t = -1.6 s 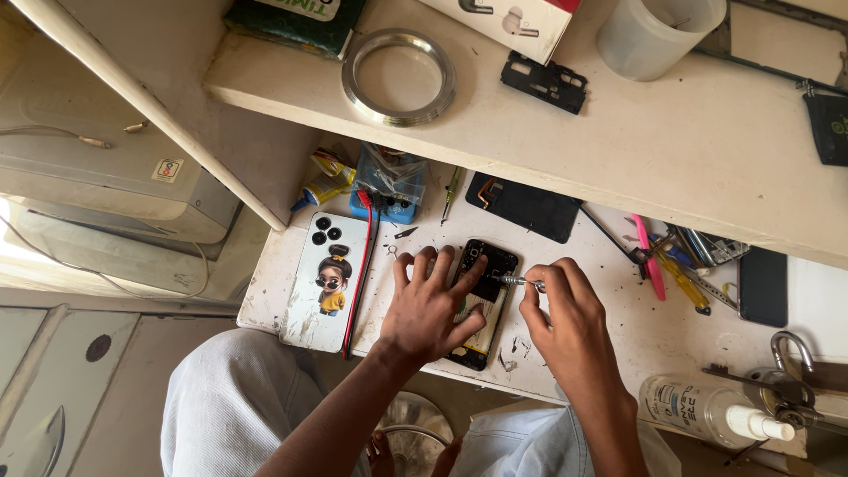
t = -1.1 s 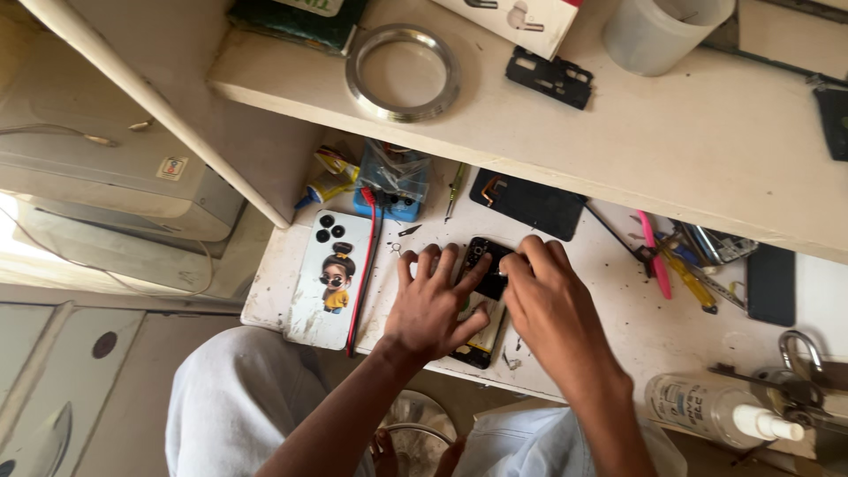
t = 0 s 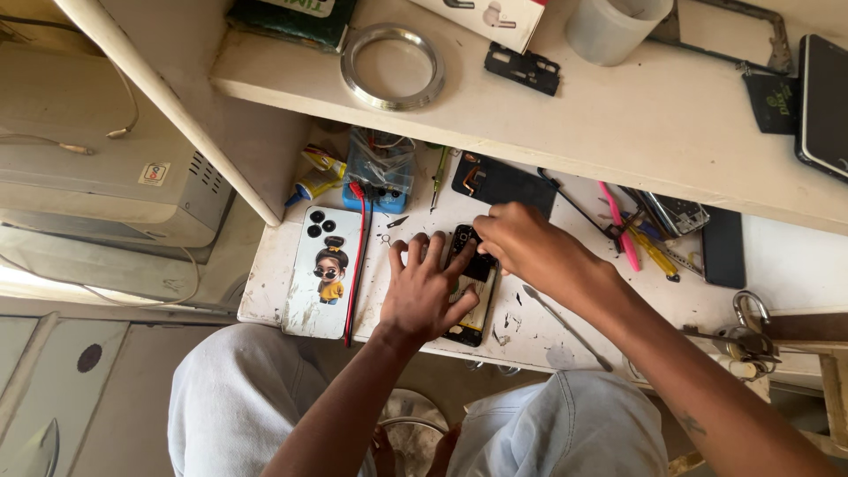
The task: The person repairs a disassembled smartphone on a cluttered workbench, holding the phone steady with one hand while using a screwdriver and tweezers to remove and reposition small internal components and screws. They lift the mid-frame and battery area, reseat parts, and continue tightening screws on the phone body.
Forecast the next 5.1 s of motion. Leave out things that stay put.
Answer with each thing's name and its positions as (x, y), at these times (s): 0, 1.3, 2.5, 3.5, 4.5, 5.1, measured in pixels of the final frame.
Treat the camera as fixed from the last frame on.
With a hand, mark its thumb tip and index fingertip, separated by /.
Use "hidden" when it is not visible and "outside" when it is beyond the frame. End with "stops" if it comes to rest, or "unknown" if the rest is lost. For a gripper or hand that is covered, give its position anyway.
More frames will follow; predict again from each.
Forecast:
silver precision screwdriver: hidden hidden (503, 255) hidden hidden (581, 285)
right hand: (485, 252)/(496, 247) (479, 247)/(500, 248) (474, 244)/(500, 250) (493, 262)/(496, 242) (485, 247)/(509, 257) (574, 289)/(586, 280)

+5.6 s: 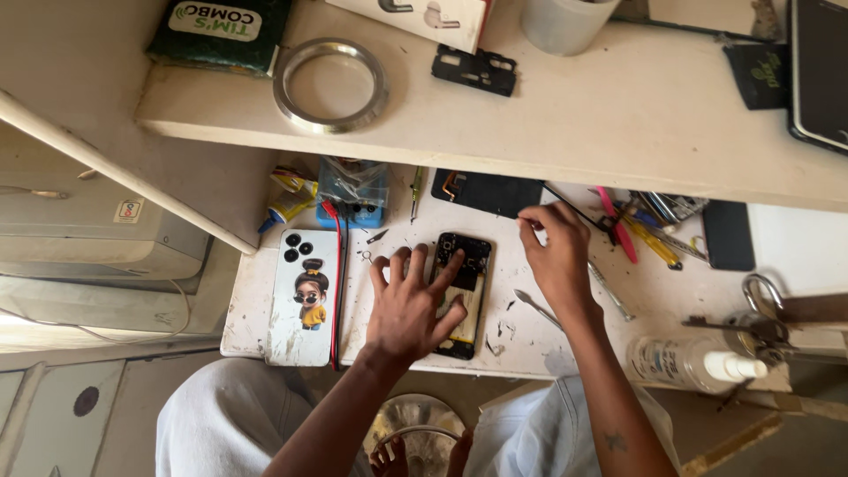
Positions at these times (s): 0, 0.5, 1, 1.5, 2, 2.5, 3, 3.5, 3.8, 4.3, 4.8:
silver precision screwdriver: (608, 290) (608, 290) (608, 290) (608, 290) (608, 290) (608, 290) (608, 290) (608, 290) (608, 290) (604, 277) (555, 244)
left hand: (460, 301)/(457, 249) (459, 302)/(457, 250) (460, 306)/(470, 251) (481, 318)/(469, 254) stops
right hand: (523, 222)/(526, 216) (499, 210)/(504, 211) (511, 242)/(516, 239) (515, 245)/(524, 243) (487, 248)/(494, 245) (488, 250)/(489, 246) (498, 249)/(494, 242) (498, 261)/(487, 248) (501, 266)/(487, 252) (577, 259)/(595, 255) (542, 252)/(548, 243)

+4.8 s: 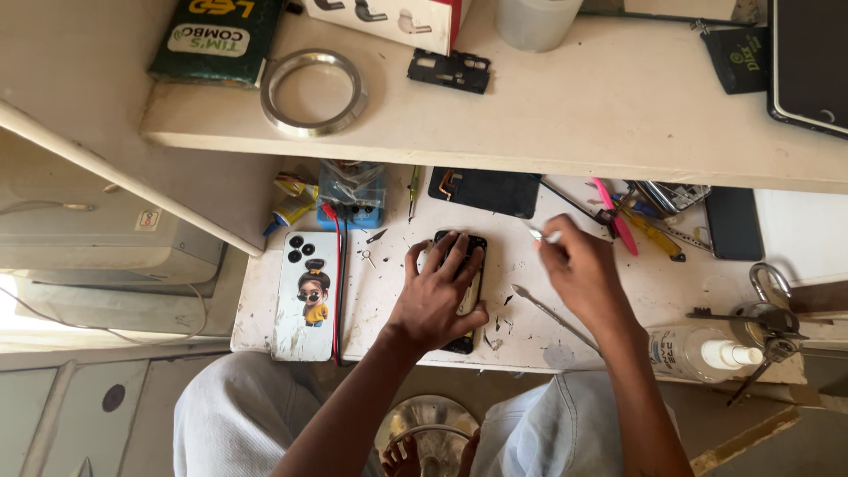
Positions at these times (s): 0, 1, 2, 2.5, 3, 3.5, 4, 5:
silver precision screwdriver: (551, 238) (520, 238) (506, 227) (491, 226) (498, 218) (499, 224) (501, 224) (498, 231)
right hand: (541, 247)/(547, 238) (517, 235)/(525, 222) (506, 224)/(509, 211) (486, 223)/(484, 208) (487, 207)/(499, 202) (492, 216)/(502, 209) stops

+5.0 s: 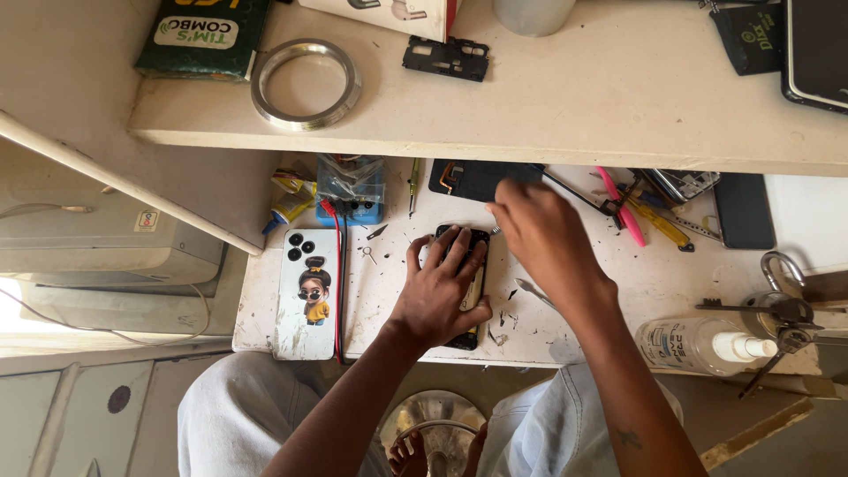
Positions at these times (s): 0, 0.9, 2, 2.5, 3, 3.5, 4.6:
right hand: (493, 205)/(508, 203) (493, 227)/(498, 213) (482, 229)/(504, 220) (481, 225)/(494, 203) (484, 230)/(497, 206) (481, 226)/(498, 222) (487, 220)/(517, 235)

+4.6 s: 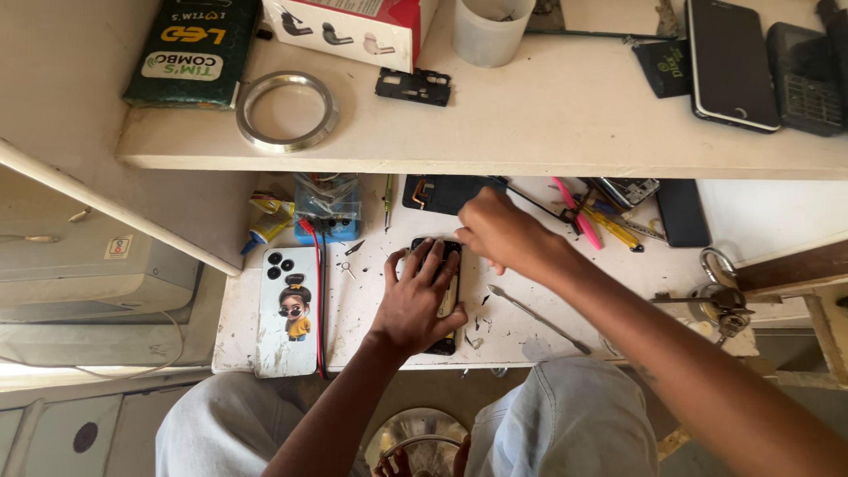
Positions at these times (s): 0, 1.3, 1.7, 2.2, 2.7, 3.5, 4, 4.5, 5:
silver precision screwdriver: hidden (479, 217) (480, 265) (452, 271) (446, 272) (433, 282) (557, 228) (535, 232) (534, 233)
left hand: (462, 309)/(452, 255) (432, 308)/(406, 254) (424, 303)/(398, 265) (426, 308)/(399, 268) (429, 308)/(407, 255) (436, 311)/(411, 255) (427, 308)/(409, 252) stops
right hand: (458, 233)/(486, 246) (471, 219)/(475, 223) (471, 262)/(464, 245) (446, 286)/(436, 250) (443, 291)/(436, 250) (436, 298)/(431, 263) (551, 230)/(550, 232) (533, 245)/(535, 234) (468, 223)/(473, 225)

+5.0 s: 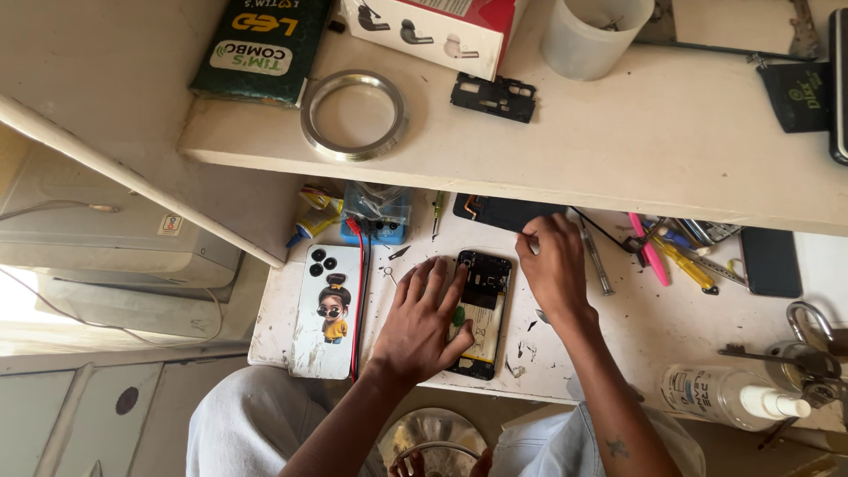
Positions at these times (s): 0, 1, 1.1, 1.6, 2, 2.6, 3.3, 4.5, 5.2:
left hand: (471, 323)/(455, 264) (470, 327)/(460, 268) (471, 328)/(461, 271) (466, 331)/(465, 279) stops
right hand: (521, 236)/(527, 239) (525, 242)/(536, 243) (525, 244)/(536, 244) (529, 246)/(540, 249) (519, 248)/(530, 244) (471, 265)/(477, 259) (484, 265)/(475, 258) (493, 265)/(476, 253) (463, 258)/(471, 254)

